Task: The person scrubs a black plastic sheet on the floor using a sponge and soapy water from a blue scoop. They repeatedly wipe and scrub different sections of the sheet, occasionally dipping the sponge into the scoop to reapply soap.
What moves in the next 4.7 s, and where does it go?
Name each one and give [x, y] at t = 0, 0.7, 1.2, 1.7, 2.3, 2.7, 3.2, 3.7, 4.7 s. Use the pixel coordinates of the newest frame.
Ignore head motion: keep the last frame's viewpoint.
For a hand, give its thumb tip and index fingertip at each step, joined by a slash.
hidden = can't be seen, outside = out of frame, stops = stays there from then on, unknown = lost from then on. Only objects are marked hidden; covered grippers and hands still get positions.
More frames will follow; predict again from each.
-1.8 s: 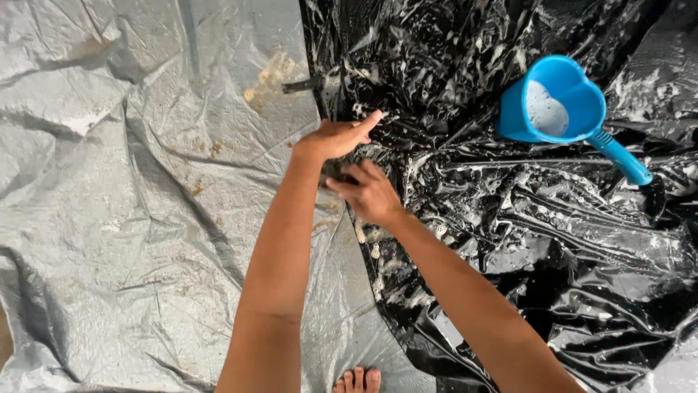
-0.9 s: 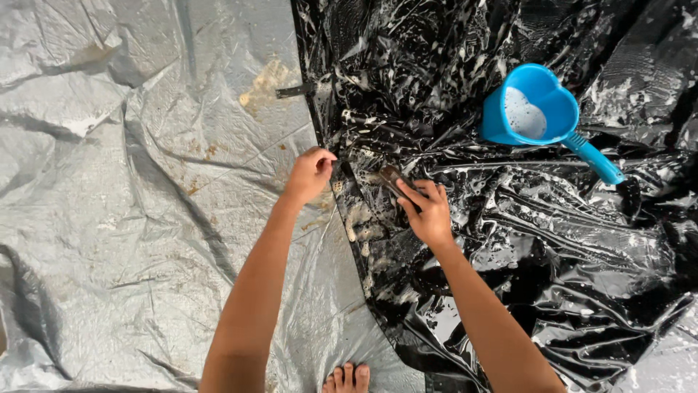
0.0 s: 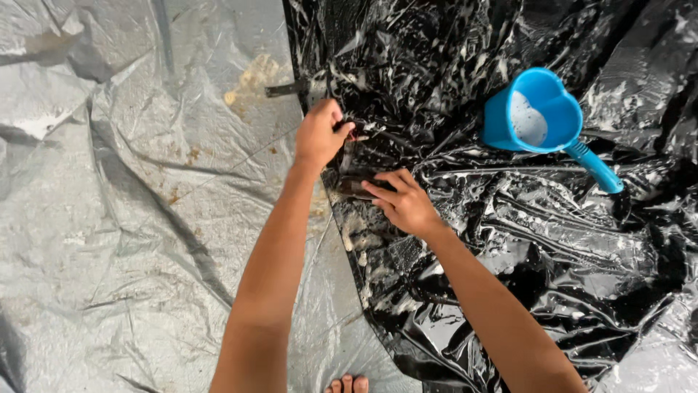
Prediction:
small brown scrub brush: [362, 189] [364, 141] [359, 156] [367, 188] [419, 181] [373, 202] [373, 270] [452, 210] [465, 196]
left hand: [351, 125]/[336, 121] [357, 198]/[348, 175] [352, 193]/[349, 177] [343, 144]/[354, 136] [372, 169]/[389, 160] [370, 162]/[385, 157] [394, 191]/[414, 188] [376, 222]/[374, 222] [421, 192]/[425, 154]
right hand: [373, 197]/[364, 183] [371, 157]/[366, 147] [364, 169]/[359, 161] [373, 198]/[368, 194] [416, 196]/[414, 183] [367, 215]/[360, 210] [382, 278]/[375, 271] [449, 226]/[454, 208] [467, 211]/[461, 200]

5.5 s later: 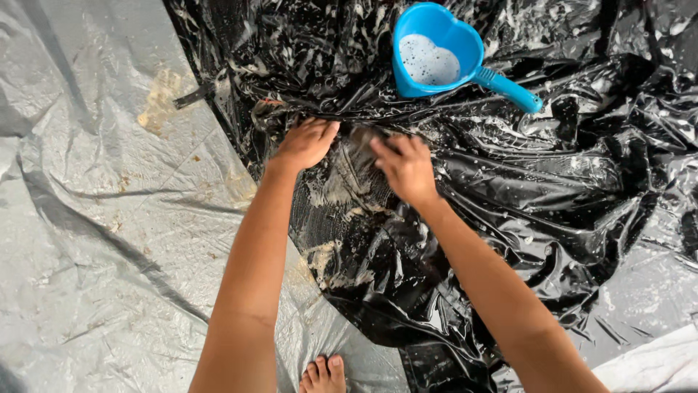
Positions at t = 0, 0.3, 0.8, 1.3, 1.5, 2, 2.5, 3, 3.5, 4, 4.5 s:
small brown scrub brush: [375, 143] [399, 158] [377, 161] [395, 174] [467, 131] [396, 196] [428, 126] [344, 233] [363, 208] [339, 206] [336, 179]
left hand: [337, 125]/[337, 130] [346, 134]/[338, 112] [347, 162]/[353, 147] [383, 200]/[374, 161] [376, 206]/[369, 152] [364, 215]/[375, 180] [376, 173]/[377, 142] [357, 153]/[381, 142] [360, 150]/[371, 150] [332, 183]/[328, 155] [328, 156]/[315, 133]
right hand: [377, 163]/[372, 144] [402, 179]/[400, 158] [380, 180]/[379, 157] [402, 192]/[399, 176] [457, 153]/[471, 130] [404, 210]/[396, 198] [425, 145]/[432, 122] [354, 242]/[344, 234] [371, 225]/[361, 212] [332, 221]/[324, 207] [329, 192]/[320, 178]

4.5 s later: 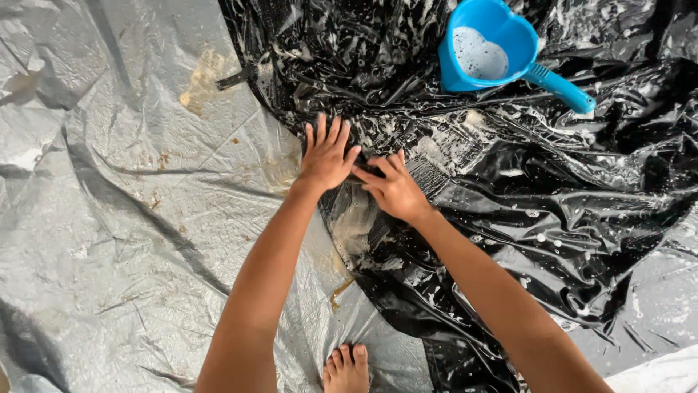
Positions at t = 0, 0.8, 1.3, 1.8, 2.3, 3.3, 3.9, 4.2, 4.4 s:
small brown scrub brush: [369, 172] [461, 193] [530, 228] [558, 186] [575, 159] [648, 174] [686, 246] stops
left hand: [361, 149]/[348, 124] [399, 188]/[406, 177] [428, 188]/[444, 167] [419, 213]/[430, 170] [408, 237]/[424, 171] [456, 213]/[462, 179] [479, 191]/[481, 151] [488, 157]/[488, 114] [490, 147]/[488, 107]
right hand: [361, 185]/[354, 170] [436, 202]/[436, 182] [474, 222]/[473, 201] [506, 189]/[517, 165] [501, 161]/[522, 137] [553, 173]/[573, 155] [546, 180]/[556, 168] [566, 137]/[573, 144] [571, 132]/[578, 138]

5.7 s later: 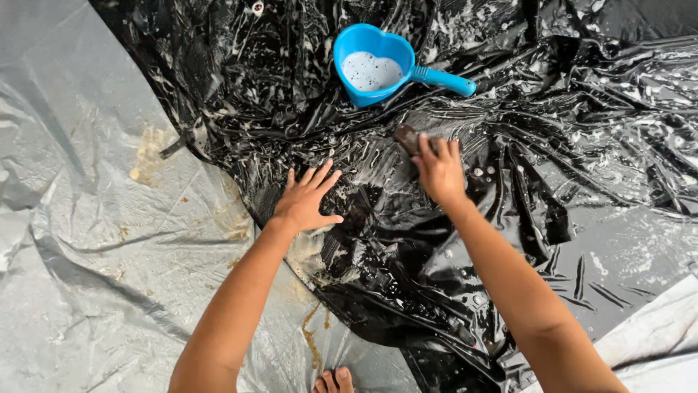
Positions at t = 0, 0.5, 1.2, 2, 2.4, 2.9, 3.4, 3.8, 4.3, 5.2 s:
small brown scrub brush: [414, 142] [362, 149] [370, 165] [371, 165] [334, 178] [326, 222] [361, 186] [428, 156] [441, 178] [390, 178]
left hand: [343, 220]/[340, 172] [333, 220]/[323, 163] [328, 226]/[322, 164] [323, 229]/[328, 168] [299, 188]/[316, 169] [289, 206]/[300, 184] [305, 212]/[309, 187] [350, 187]/[357, 160] [332, 178]/[334, 174] [312, 197]/[327, 181]
right hand: [415, 159]/[421, 139] [366, 176]/[359, 163] [382, 179]/[374, 165] [374, 176]/[369, 161] [342, 194]/[335, 179] [340, 234]/[329, 224] [366, 203]/[364, 186] [427, 176]/[436, 157] [413, 227]/[412, 221] [392, 193]/[392, 174]

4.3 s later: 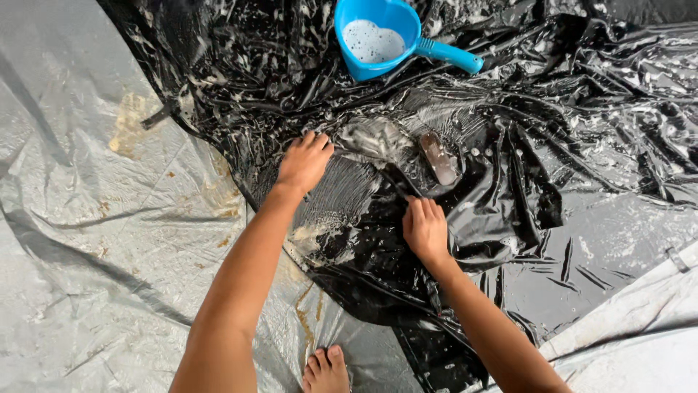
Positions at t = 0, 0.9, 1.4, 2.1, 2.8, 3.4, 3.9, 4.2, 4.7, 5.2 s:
small brown scrub brush: [438, 158] [387, 157] [337, 207] [373, 192] [388, 137] [331, 201] [450, 128] [469, 129] [424, 151] [504, 119]
left hand: [326, 155]/[328, 152] [306, 175]/[322, 159] [304, 181]/[322, 159] [364, 195]/[354, 179] [304, 169]/[319, 153] [311, 162]/[321, 140] [349, 196]/[330, 157] [344, 197]/[347, 164] [387, 180]/[392, 155] [433, 180]/[439, 154]
right hand: [408, 208]/[408, 202] [388, 173]/[388, 153] [340, 220]/[330, 202] [376, 190]/[374, 184] [384, 153]/[386, 132] [343, 199]/[333, 187] [445, 146]/[454, 123] [465, 146]/[473, 123] [426, 165]/[420, 144] [492, 140]/[503, 117]

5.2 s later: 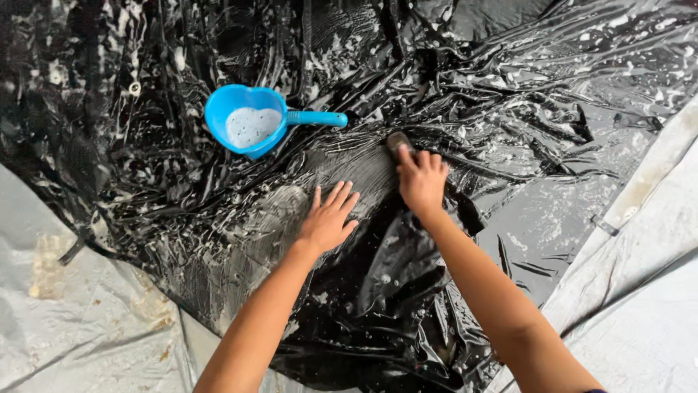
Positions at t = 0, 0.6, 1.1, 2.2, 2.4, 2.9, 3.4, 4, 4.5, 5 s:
small brown scrub brush: [401, 148] [454, 128] [418, 169] [465, 199] [431, 255] [438, 173] [385, 203] [404, 219] [417, 257] [375, 224]
left hand: [356, 222]/[357, 195] [379, 212]/[359, 167] [413, 212]/[417, 208] [414, 288]/[417, 282] [400, 276]/[400, 246] [361, 272]/[364, 269] [357, 275]/[358, 246] [339, 289]/[345, 250] [379, 293]/[382, 285] [362, 242]/[345, 214]
right hand: [400, 170]/[400, 148] [449, 146]/[456, 124] [423, 186]/[415, 170] [468, 211]/[464, 196] [439, 265]/[423, 254] [436, 192]/[439, 172] [388, 214]/[378, 198] [406, 234]/[398, 217] [427, 269]/[414, 255] [372, 241]/[387, 201]

